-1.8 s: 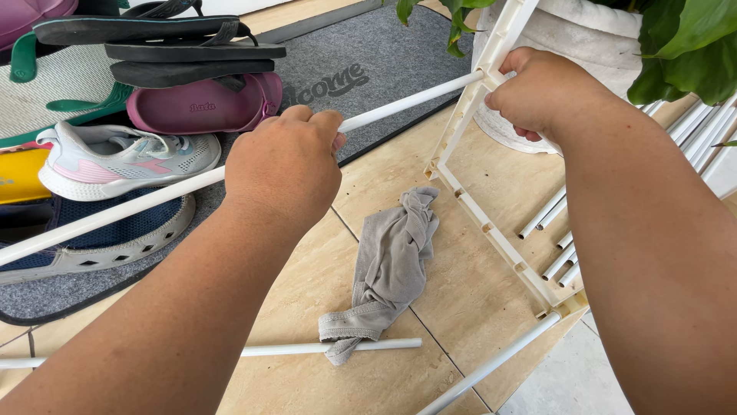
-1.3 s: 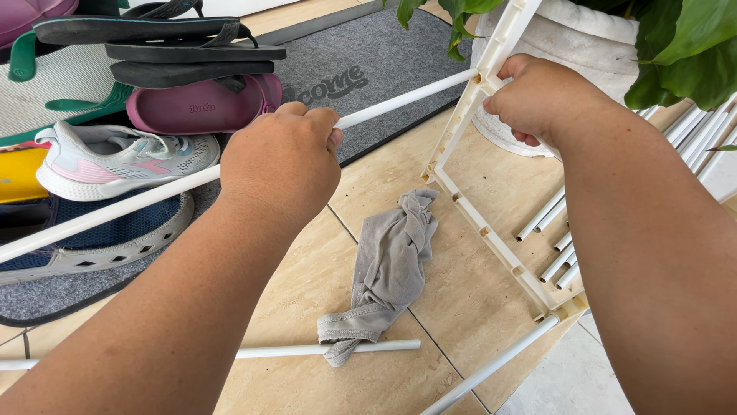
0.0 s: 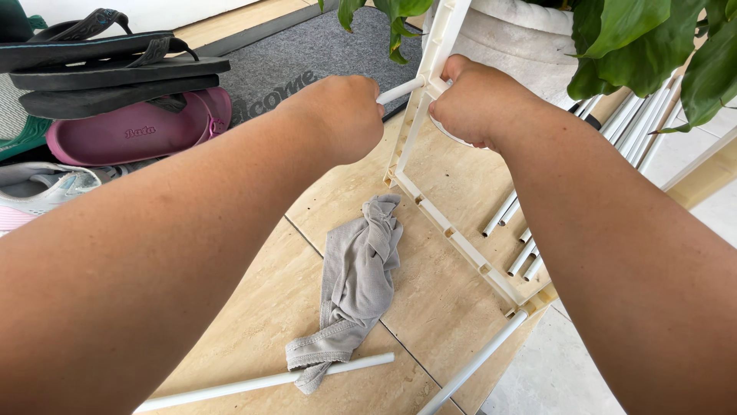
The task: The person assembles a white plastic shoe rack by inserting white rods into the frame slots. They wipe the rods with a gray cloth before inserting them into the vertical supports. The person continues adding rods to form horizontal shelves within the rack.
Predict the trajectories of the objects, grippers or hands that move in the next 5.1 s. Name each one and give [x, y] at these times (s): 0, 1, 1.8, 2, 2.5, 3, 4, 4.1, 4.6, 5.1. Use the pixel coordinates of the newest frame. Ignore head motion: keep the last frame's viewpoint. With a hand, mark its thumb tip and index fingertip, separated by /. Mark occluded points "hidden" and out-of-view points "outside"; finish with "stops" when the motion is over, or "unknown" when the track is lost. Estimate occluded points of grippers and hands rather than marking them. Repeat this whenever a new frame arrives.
white rod: [230, 388] [230, 388] [230, 388] [230, 388] [230, 388] [230, 388] [197, 326] [221, 313] [214, 331] [172, 398]
white rod: [386, 96] [155, 215] [110, 210] [106, 215] [31, 273] stops
white plastic rack side frame: [431, 84] [400, 95] [394, 96] [390, 101] [379, 112] [347, 156] [290, 232] stops
left hand: [376, 110]/[366, 113] [239, 186]/[207, 149] [194, 166]/[184, 195] [194, 165]/[182, 153] outside outside outside outside outside outside
right hand: [433, 112]/[436, 81] [420, 104]/[430, 73] [424, 103]/[424, 85] [429, 99]/[423, 78] [414, 101]/[434, 82] [392, 116]/[412, 97] [285, 302]/[278, 288] [298, 295]/[302, 282] [306, 304]/[306, 290] [320, 323]/[316, 309]

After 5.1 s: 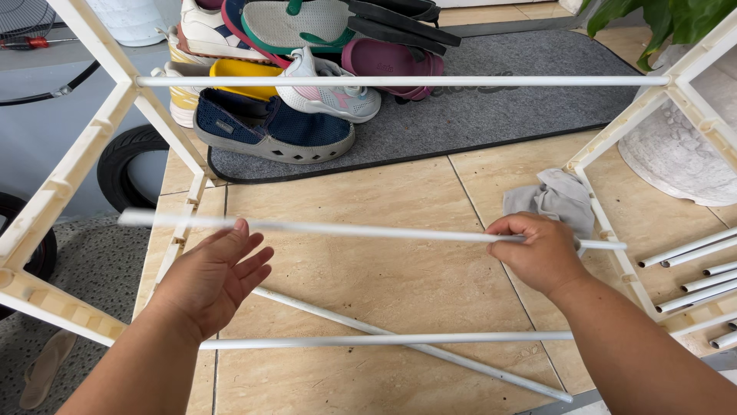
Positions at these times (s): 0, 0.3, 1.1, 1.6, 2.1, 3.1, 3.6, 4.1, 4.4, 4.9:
gray cloth: [557, 203] [557, 203] [553, 207] [568, 213] [511, 178] [390, 257] [442, 237] [506, 132] [505, 140] [505, 140]
white rod: [374, 232] [322, 236] [349, 217] [326, 197] [399, 213] [478, 221] [373, 297] [355, 292] [385, 296] [401, 276]
left hand: [242, 221]/[243, 230] [225, 216]/[237, 213] [234, 207]/[243, 207] [178, 210]/[198, 210] [262, 233]/[279, 236] [324, 301]/[318, 312] unknown
right hand: [488, 246]/[486, 236] [495, 250]/[476, 231] [568, 222]/[614, 206] [599, 215]/[586, 205] [536, 153]/[520, 150] [403, 242]/[387, 241] [465, 206]/[451, 209] [495, 138]/[527, 123] [441, 294]/[427, 271] [412, 284]/[398, 271]

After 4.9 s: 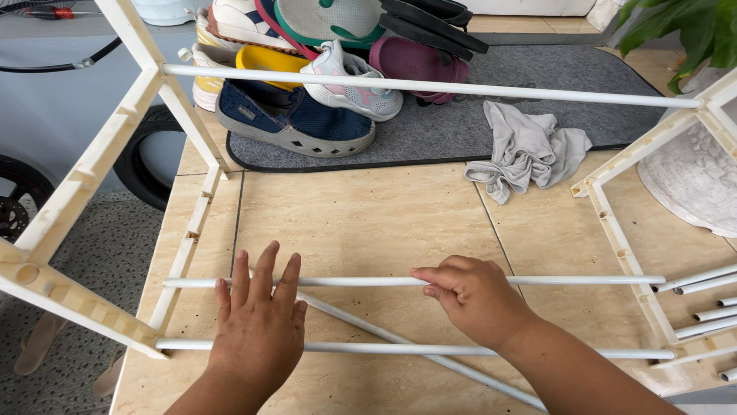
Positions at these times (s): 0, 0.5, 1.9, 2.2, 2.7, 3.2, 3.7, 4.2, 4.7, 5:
white rod: [415, 281] [418, 288] [412, 294] stops
left hand: [301, 303]/[295, 257] [313, 311]/[297, 268] [313, 316]/[302, 273] stops
right hand: [426, 290]/[412, 276] [423, 297]/[409, 281] [417, 301]/[408, 290] [419, 303]/[407, 290] [421, 304]/[411, 291] [422, 304]/[416, 295] [422, 307]/[416, 295] [431, 307]/[423, 296] [422, 317]/[425, 303] [416, 352]/[431, 345]

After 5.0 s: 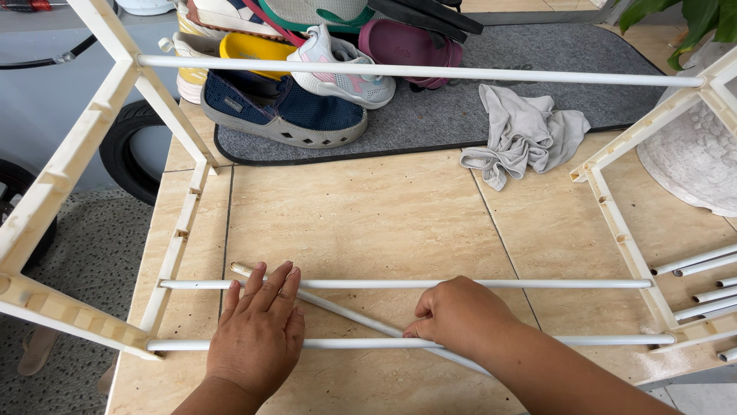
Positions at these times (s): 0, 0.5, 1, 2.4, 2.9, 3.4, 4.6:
white rod with a stained tip: [396, 333] [400, 330] [401, 327] [400, 317] [403, 283] [442, 239] [343, 162]
left hand: [298, 310]/[296, 268] [298, 309]/[294, 267] [297, 309]/[296, 269] [313, 333]/[312, 317] [243, 239]/[249, 234] [359, 273]/[359, 242] [248, 203]/[250, 200]
right hand: [409, 339]/[423, 331] [412, 335]/[427, 320] [409, 336]/[415, 317] [424, 321]/[428, 324] [425, 311]/[431, 303] [451, 255]/[436, 241] [396, 203]/[402, 173]

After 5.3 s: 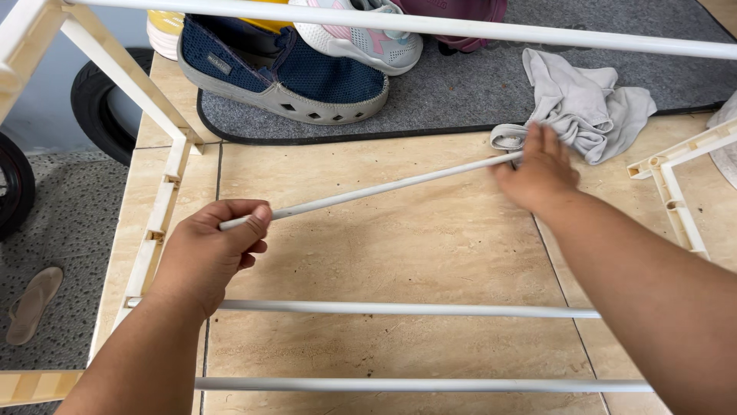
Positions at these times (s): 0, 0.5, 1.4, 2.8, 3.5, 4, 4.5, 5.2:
gray cloth: [582, 108] [569, 99] [458, 171] [463, 188] [477, 207] [568, 180] [587, 154] [587, 154]
white rod with a stained tip: [374, 190] [352, 180] [400, 199] [377, 202] [321, 245] [303, 219] [400, 191] [376, 148]
white plastic rack side frame: [35, 46] [35, 46] [35, 46] [35, 46] [35, 46] [35, 46] [35, 46] [112, 95]
left hand: [266, 212]/[267, 217] [156, 188]/[197, 188] [292, 229]/[290, 226] [239, 214]/[233, 214] [273, 233]/[244, 273] [270, 211]/[235, 253] [281, 178]/[250, 206] [205, 151]/[156, 151]
right hand: [491, 163]/[528, 120] [587, 102]/[584, 99] [408, 202]/[397, 161] [480, 206]/[474, 192] [492, 216]/[492, 208] [554, 133]/[591, 98] [451, 197]/[436, 185] [390, 155]/[384, 142]

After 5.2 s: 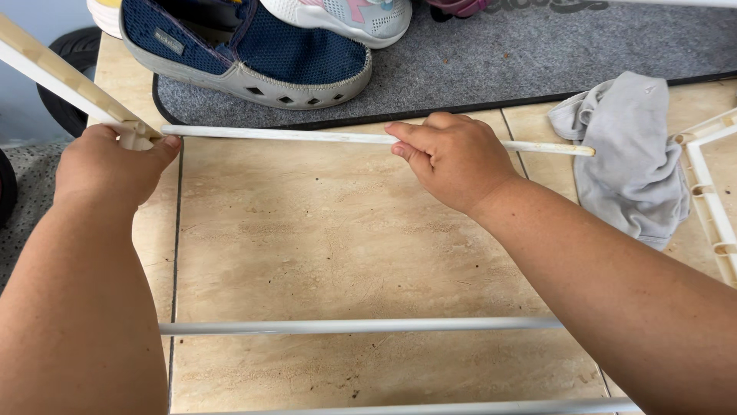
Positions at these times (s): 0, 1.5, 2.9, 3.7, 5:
white rod with a stained tip: [378, 139] [350, 115] [346, 127] [345, 122] [327, 127]
white plastic rack side frame: [58, 78] [115, 103] [93, 98] [89, 92] [41, 62]
left hand: [181, 142]/[126, 142] [181, 137]/[149, 146] [168, 132]/[123, 149] [174, 133]/[121, 152] [171, 132]/[92, 129]
right hand: [394, 149]/[388, 133] [375, 117]/[371, 110] [334, 137]/[318, 122] [327, 130]/[323, 121] [361, 162]/[357, 130]

